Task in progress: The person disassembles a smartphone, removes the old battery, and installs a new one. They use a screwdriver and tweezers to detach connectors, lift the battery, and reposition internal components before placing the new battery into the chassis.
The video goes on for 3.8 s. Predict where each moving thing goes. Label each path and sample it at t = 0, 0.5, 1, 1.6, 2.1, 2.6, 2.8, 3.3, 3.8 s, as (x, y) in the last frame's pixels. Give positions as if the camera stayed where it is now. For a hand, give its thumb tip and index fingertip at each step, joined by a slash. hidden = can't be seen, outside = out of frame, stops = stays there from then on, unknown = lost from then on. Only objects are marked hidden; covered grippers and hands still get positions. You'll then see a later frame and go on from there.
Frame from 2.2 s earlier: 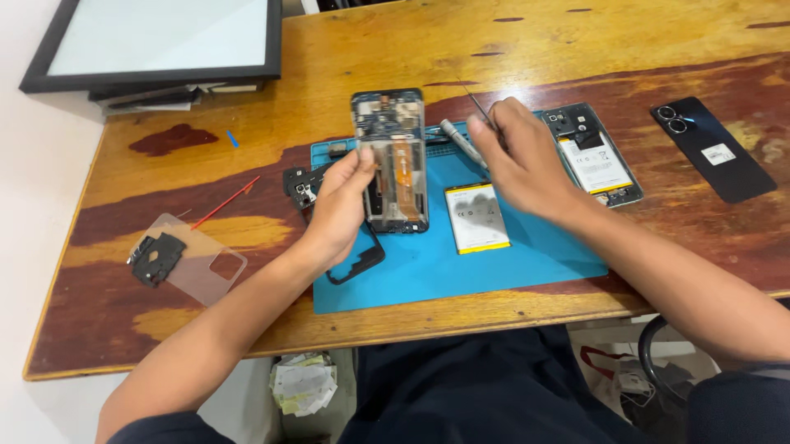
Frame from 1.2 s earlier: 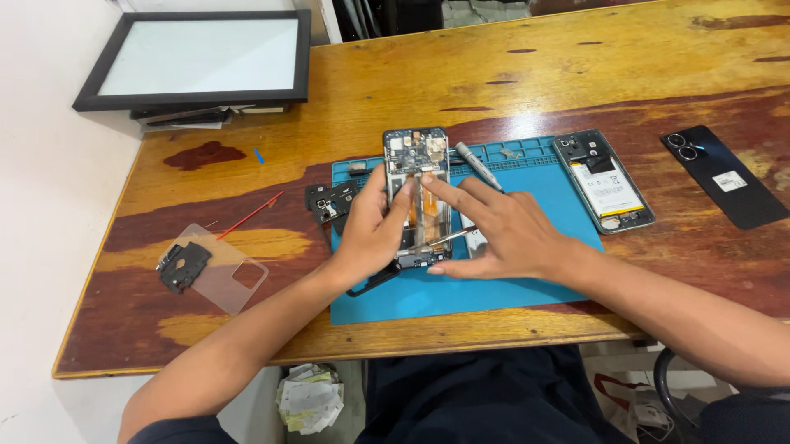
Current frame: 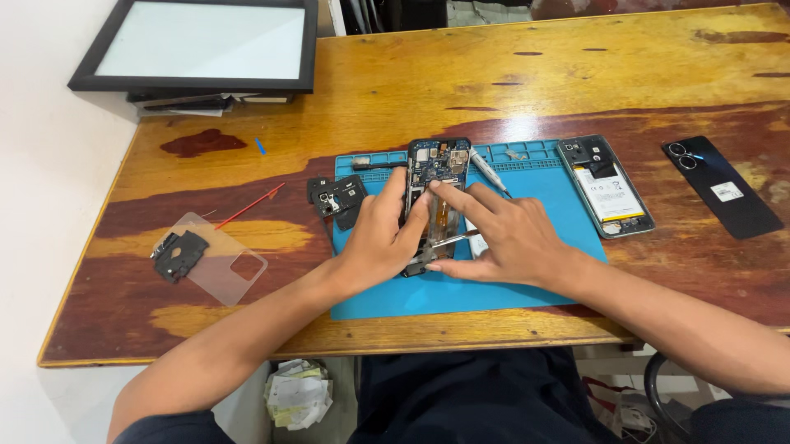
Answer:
opened smartphone chassis: (437, 203) (439, 209) (416, 192) (392, 168) (393, 165) (408, 180) (416, 183) (428, 193) (419, 179)
white battery with yellow edges: (476, 242) (476, 242) (476, 242) (491, 237) (498, 221) (473, 188) (480, 174) (474, 208) (450, 189)
thin metal pry tool: (454, 239) (455, 250) (469, 227) (486, 225) (481, 245) (499, 181) (513, 182) (463, 261) (426, 260)
left hand: (428, 200)/(422, 193) (440, 212)/(428, 187) (407, 178)/(412, 157) (386, 163)/(383, 144) (388, 170)/(383, 149) (403, 191)/(392, 153) (410, 195)/(400, 154) (428, 210)/(428, 171) (430, 221)/(416, 173)
right hand: (433, 271)/(436, 181) (430, 282)/(445, 180) (444, 254)/(457, 160) (460, 263)/(491, 207) (493, 247)/(507, 210) (474, 183)/(462, 177) (487, 174)/(482, 156) (458, 212)/(455, 178) (436, 223)/(435, 186)

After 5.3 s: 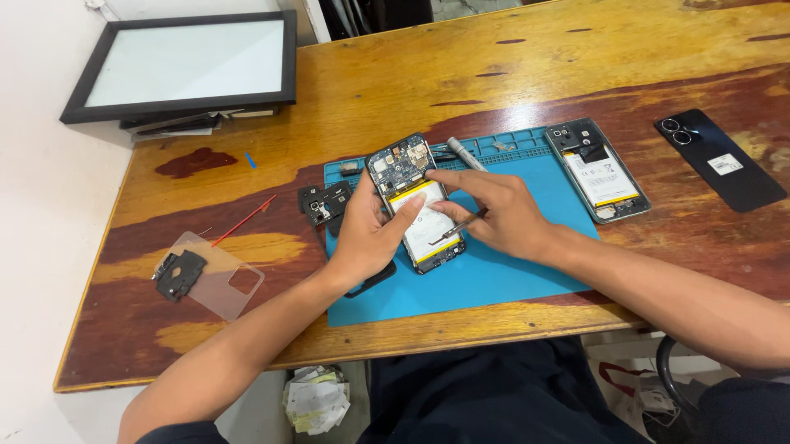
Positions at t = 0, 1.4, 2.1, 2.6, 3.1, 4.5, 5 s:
opened smartphone chassis: (416, 203) (420, 177) (471, 244) (467, 246) (459, 257) (461, 250) (461, 250)
white battery with yellow edges: (423, 221) (436, 187) (486, 241) (481, 242) (474, 251) stops
thin metal pry tool: (454, 231) (456, 237) (492, 238) (483, 235) (488, 202) hidden hidden
left hand: (420, 201)/(410, 164) (402, 184)/(378, 135) (419, 229)/(414, 200) (437, 289)/(449, 216) (436, 313)/(454, 250) (312, 185)/(300, 174) (288, 209)/(287, 176)
right hand: (437, 210)/(429, 173) (448, 236)/(442, 156) (524, 282)/(474, 223) (501, 272)/(486, 234) (500, 259)/(532, 217) (558, 420)/(587, 403) (603, 443)/(618, 420)

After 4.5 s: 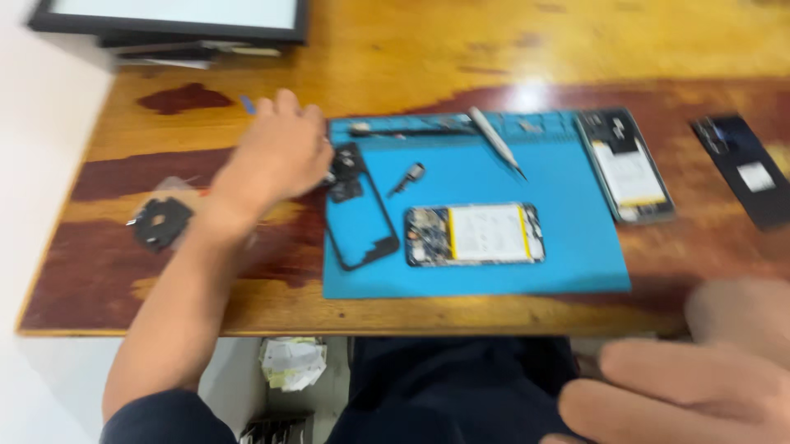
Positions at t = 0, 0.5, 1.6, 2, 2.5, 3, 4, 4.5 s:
small black speaker module: (409, 178) (409, 178) (409, 178) (409, 178) (409, 178) (409, 178) (444, 195) (554, 168)
left hand: (313, 143)/(301, 129) (284, 166)/(286, 129) (359, 175)/(332, 144) (369, 148)/(352, 132) (342, 183)/(316, 170) (397, 190)/(375, 163) (423, 225)/(431, 193) (420, 235)/(425, 213)
right hand: (561, 428)/(598, 417) outside/(623, 434) (500, 169)/(504, 160) (494, 179)/(491, 162) (496, 185)/(490, 161) (504, 161)/(499, 143) (474, 201)/(462, 183) (531, 155)/(538, 149)

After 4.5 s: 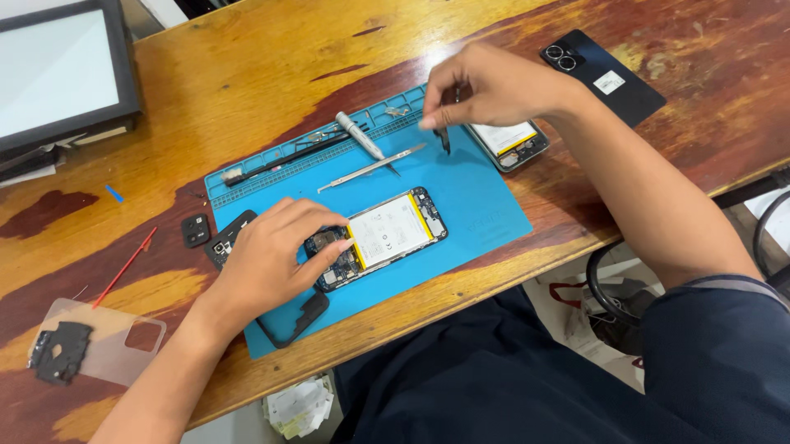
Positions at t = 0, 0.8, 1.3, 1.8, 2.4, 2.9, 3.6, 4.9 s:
black plastic phone midframe: (265, 279) (281, 274) (284, 259) (349, 206) (364, 218) (372, 224) (380, 233) (375, 233)
left hand: (345, 248)/(342, 225) (259, 319)/(287, 201) (271, 263)/(259, 192) (305, 221)/(308, 203) (330, 219)/(340, 197) (324, 216)/(333, 199) (336, 237)/(333, 222) (343, 275)/(326, 206)
right hand: (413, 133)/(419, 124) (422, 160)/(414, 143) (420, 160)/(413, 143) (419, 154)/(405, 139) (403, 175)/(397, 162) (413, 175)/(417, 160) (417, 195)/(427, 182) (414, 193)/(419, 177)

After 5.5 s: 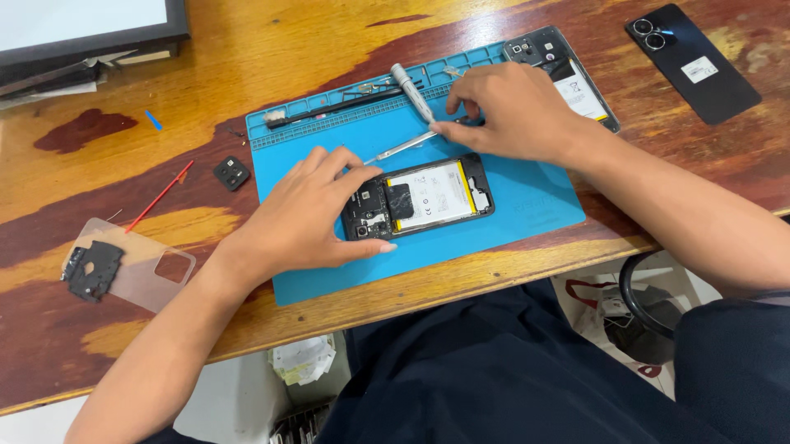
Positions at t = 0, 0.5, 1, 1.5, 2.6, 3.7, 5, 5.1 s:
thin metal pry tool: (407, 144) (429, 107) (447, 85) stops
small black speaker module: hidden (495, 131) (495, 131) (472, 172) (476, 184) stops
left hand: (385, 253)/(377, 173) (385, 253)/(373, 176) (391, 254)/(382, 172) (393, 255)/(380, 173) (384, 254)/(368, 177) (375, 262)/(366, 177) (366, 263)/(366, 181) (368, 264)/(369, 182)
right hand: (440, 131)/(456, 113) (453, 103)/(471, 92) (471, 101)/(487, 93) (486, 225)/(451, 156) (486, 225)/(446, 157) (484, 226)/(449, 155) (496, 221)/(469, 150) (494, 221)/(467, 151)

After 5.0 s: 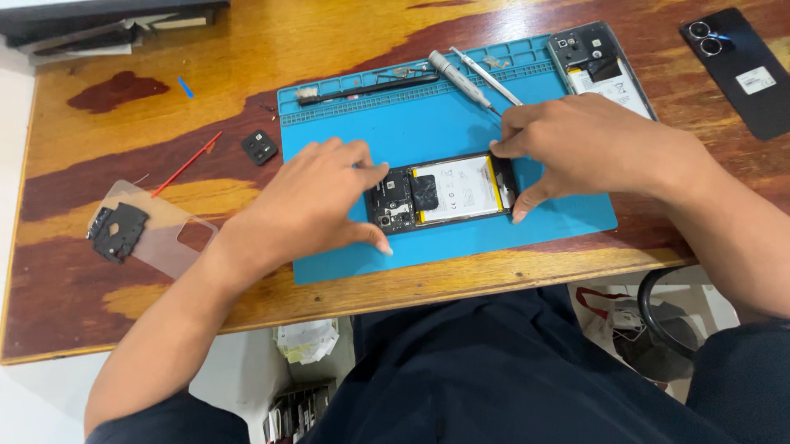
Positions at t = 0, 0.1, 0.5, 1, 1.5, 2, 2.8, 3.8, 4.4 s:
opened smartphone chassis: (442, 192) (441, 192) (437, 192) (438, 189) (443, 201) (445, 206) (436, 175) (421, 164) (437, 94)
white battery with yellow edges: (457, 189) (457, 189) (457, 189) (454, 188) (460, 200) (461, 201) (451, 169) (435, 157) (461, 88)
black plastic phone midframe: (442, 192) (441, 192) (437, 192) (438, 189) (443, 201) (445, 206) (436, 175) (421, 164) (437, 94)
left hand: (382, 251)/(389, 168) (384, 252)/(392, 169) (387, 245)/(392, 166) (421, 230)/(397, 171) (419, 172)/(408, 186) (412, 171)/(407, 188) (391, 147)/(388, 175) (387, 134)/(399, 157) (359, 119)/(390, 136)
right hand: (518, 221)/(497, 146) (516, 221)/(495, 146) (518, 223)/(499, 156) (511, 224)/(496, 149) (456, 163)/(465, 181) (451, 159)/(484, 189) (484, 95)/(462, 139) (474, 94)/(452, 133) (532, 39)/(484, 91)

